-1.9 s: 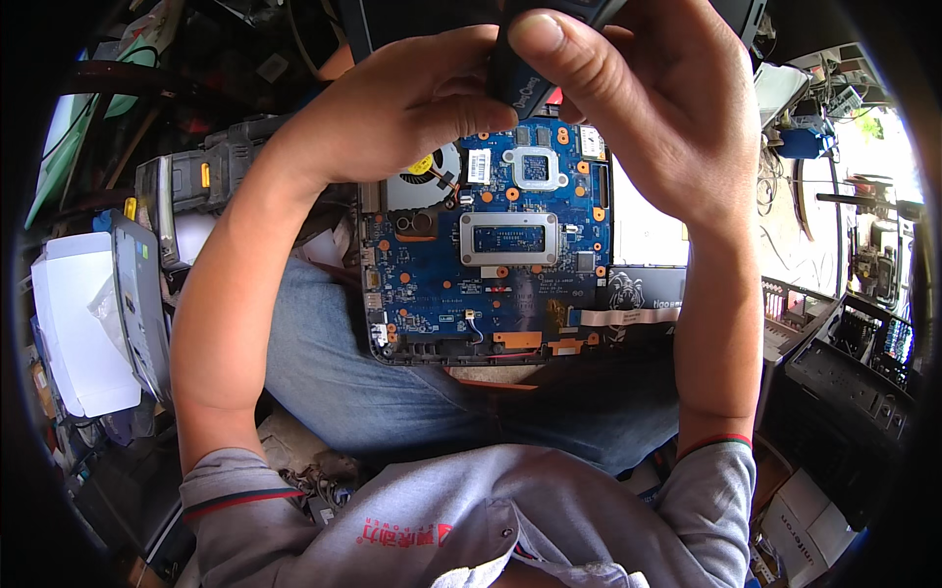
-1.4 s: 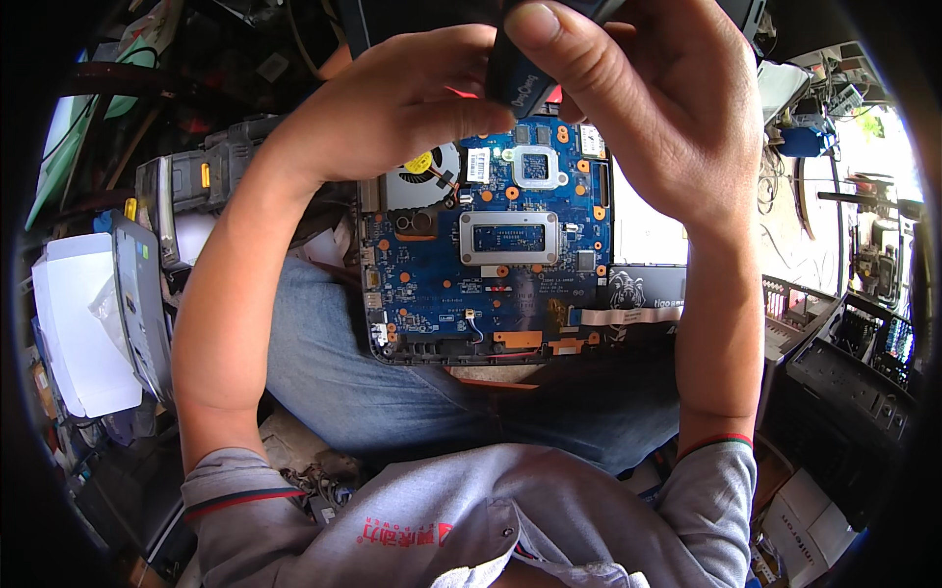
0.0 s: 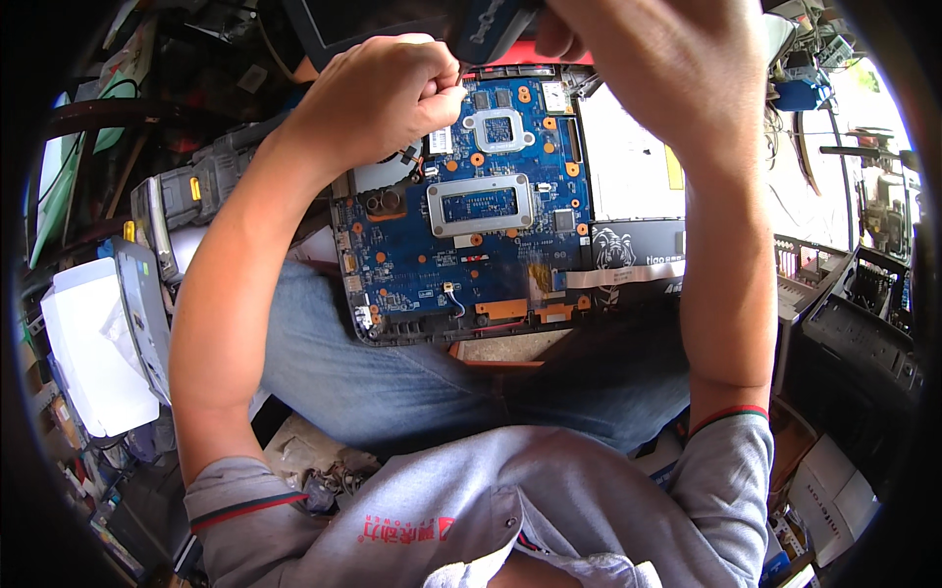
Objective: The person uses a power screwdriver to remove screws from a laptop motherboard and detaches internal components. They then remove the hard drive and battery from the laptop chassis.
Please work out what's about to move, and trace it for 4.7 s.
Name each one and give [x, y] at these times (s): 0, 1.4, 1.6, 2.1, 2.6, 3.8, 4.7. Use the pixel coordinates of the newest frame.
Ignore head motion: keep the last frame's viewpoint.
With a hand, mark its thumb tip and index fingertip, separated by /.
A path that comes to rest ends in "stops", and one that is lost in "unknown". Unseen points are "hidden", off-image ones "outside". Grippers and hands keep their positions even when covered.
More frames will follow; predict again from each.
black and blue electric screwdriver: [493, 22] [801, 194] [802, 196] [797, 192] [795, 192] [725, 185] [677, 135]
left hand: [445, 96]/[432, 91] [430, 104]/[417, 90] [433, 97]/[431, 85] [438, 90]/[430, 84] [441, 91]/[425, 86] [424, 98]/[404, 94] [606, 150]/[612, 139]
right hand: outside [859, 199]/[830, 161] [860, 206]/[830, 162] [858, 197]/[831, 161] [859, 198]/[833, 162] [737, 265]/[733, 217] [705, 190]/[690, 113]

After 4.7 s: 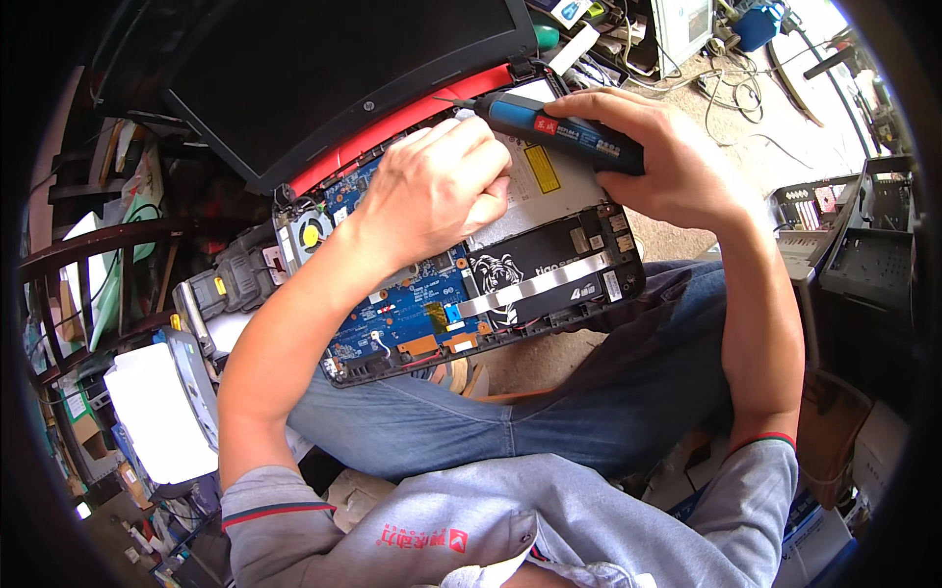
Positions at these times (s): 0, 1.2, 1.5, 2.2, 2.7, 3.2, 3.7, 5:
black and blue electric screwdriver: [556, 132] [537, 123] [541, 125] [559, 129] [556, 127] [559, 127] [542, 130] [527, 139]
left hand: [494, 177]/[489, 167] [292, 245]/[289, 233] [306, 291]/[309, 272] [319, 302]/[329, 285] [338, 298]/[333, 290] [346, 286]/[331, 286] [376, 345]/[380, 326] [370, 352]/[368, 319]
right hand: [618, 172]/[556, 104] [586, 146]/[552, 79] [589, 160]/[558, 86] [606, 153]/[573, 81] [601, 151]/[574, 84] [599, 157]/[572, 89] [584, 158]/[560, 92] [416, 354]/[430, 345]

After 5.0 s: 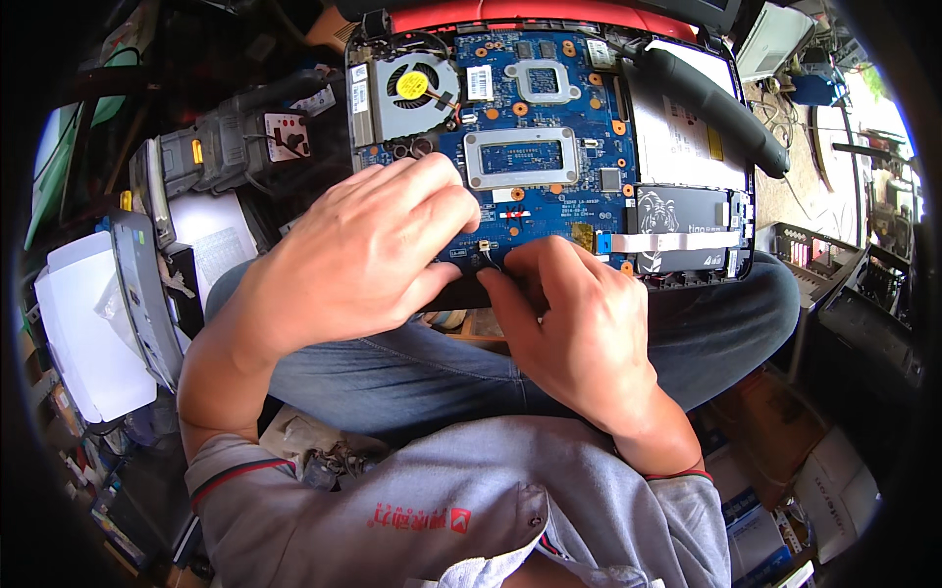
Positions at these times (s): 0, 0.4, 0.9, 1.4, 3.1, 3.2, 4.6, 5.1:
black and blue electric screwdriver: [714, 106] [714, 106] [714, 106] [714, 106] [714, 106] [714, 106] [714, 106] [684, 94]
left hand: [433, 267]/[455, 222] [441, 264]/[466, 220] [452, 259]/[474, 216] [448, 270]/[461, 226] [513, 290]/[541, 270] [514, 290]/[541, 270] [515, 298]/[535, 279] [528, 286]/[554, 264]
right hand: [497, 281]/[523, 273] [500, 274]/[520, 273] [505, 285]/[525, 287] [580, 358]/[592, 320] [669, 306]/[625, 275] [667, 307]/[625, 276] [762, 215]/[799, 171] [635, 121]/[666, 33]

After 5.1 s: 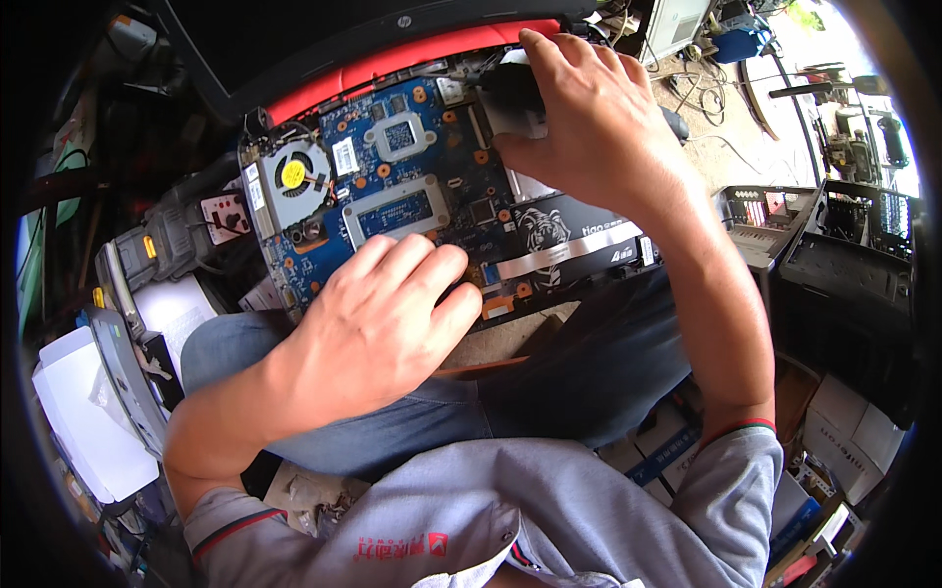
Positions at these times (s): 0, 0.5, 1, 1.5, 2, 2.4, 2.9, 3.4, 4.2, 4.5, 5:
black and blue electric screwdriver: [567, 94] [657, 122] [591, 107] [591, 107] [591, 107] [591, 107] [591, 107] [588, 107] [596, 103] [687, 63] [793, 189]
left hand: [440, 323]/[455, 299] [444, 323]/[460, 296] [441, 344]/[456, 314] [432, 338]/[450, 316] [429, 323]/[440, 309] [430, 322]/[442, 309] [430, 327]/[455, 308] [433, 324]/[456, 303] [427, 338]/[447, 319] [423, 329]/[443, 313] [438, 326]/[448, 303]
right hand: [520, 137]/[534, 38] [510, 128]/[507, 73] [577, 267]/[582, 230] [553, 322]/[563, 295] [619, 291]/[634, 279] [655, 260]/[668, 254] [683, 213]/[693, 210] [626, 149]/[634, 98] [624, 141]/[634, 95] [744, 117]/[713, 75] [829, 172]/[805, 149]

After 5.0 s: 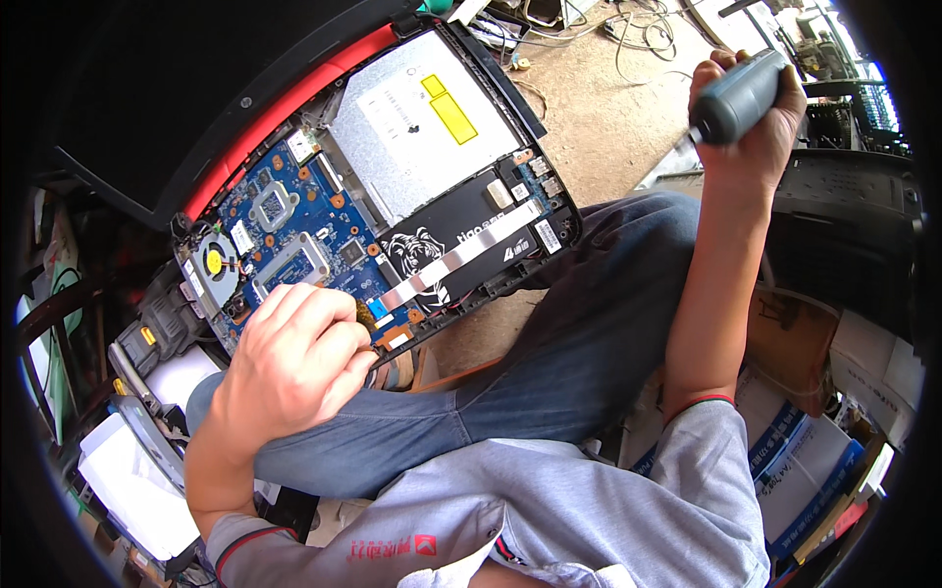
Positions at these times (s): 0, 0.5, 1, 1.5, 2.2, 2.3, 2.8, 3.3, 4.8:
black and blue electric screwdriver: [736, 100] [735, 106] [724, 106] [603, 140] [568, 159] [569, 158] [568, 157] [663, 118] [650, 112]
left hand: [363, 359]/[357, 338] [391, 318]/[380, 284] [372, 304]/[363, 248] [334, 222]/[345, 201] [321, 224]/[351, 211] [321, 225]/[350, 212] [334, 229]/[354, 214] [361, 196]/[359, 177] [397, 138]/[392, 125]
right hand: [782, 67]/[743, 49] [781, 69]/[730, 36] [772, 58]/[715, 29] [551, 112]/[569, 110] [515, 155]/[528, 141] [515, 154]/[529, 142] [514, 159]/[529, 142] [683, 40]/[627, 54] [679, 12]/[613, 28]

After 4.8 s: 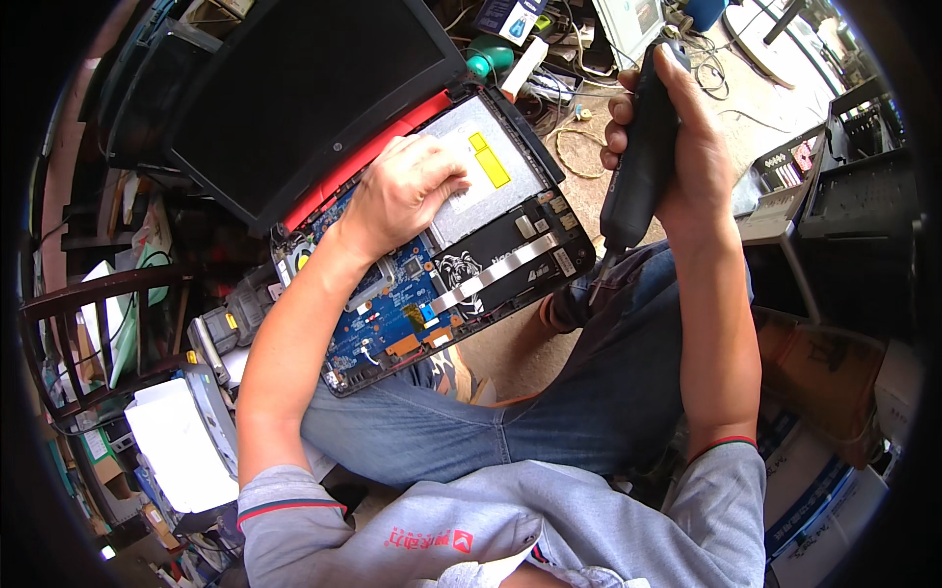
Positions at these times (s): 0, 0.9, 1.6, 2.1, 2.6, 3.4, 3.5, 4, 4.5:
black and blue electric screwdriver: [643, 150] [585, 144] [406, 165] [311, 204] [327, 207] [356, 145] [408, 99] [651, 98] [663, 218]
silver optical drive with yellow label: [474, 169] [474, 169] [474, 169] [483, 168] [517, 146] [613, 178] [607, 180] [640, 143] [640, 143]
left hand: [460, 182]/[455, 172] [437, 194]/[429, 191] [345, 165]/[412, 185] [312, 212]/[345, 238] [335, 213]/[357, 240] [346, 164]/[359, 227] [422, 104]/[403, 190] [674, 122]/[637, 132] [616, 141]/[613, 146]
right hand: [668, 53]/[622, 79] [608, 24]/[559, 58] [370, 112]/[409, 88] [524, 107]/[544, 120] [567, 100]/[565, 122] [634, 181]/[627, 185] [627, 184]/[620, 188] [664, 83]/[639, 95] [659, 208]/[655, 216]

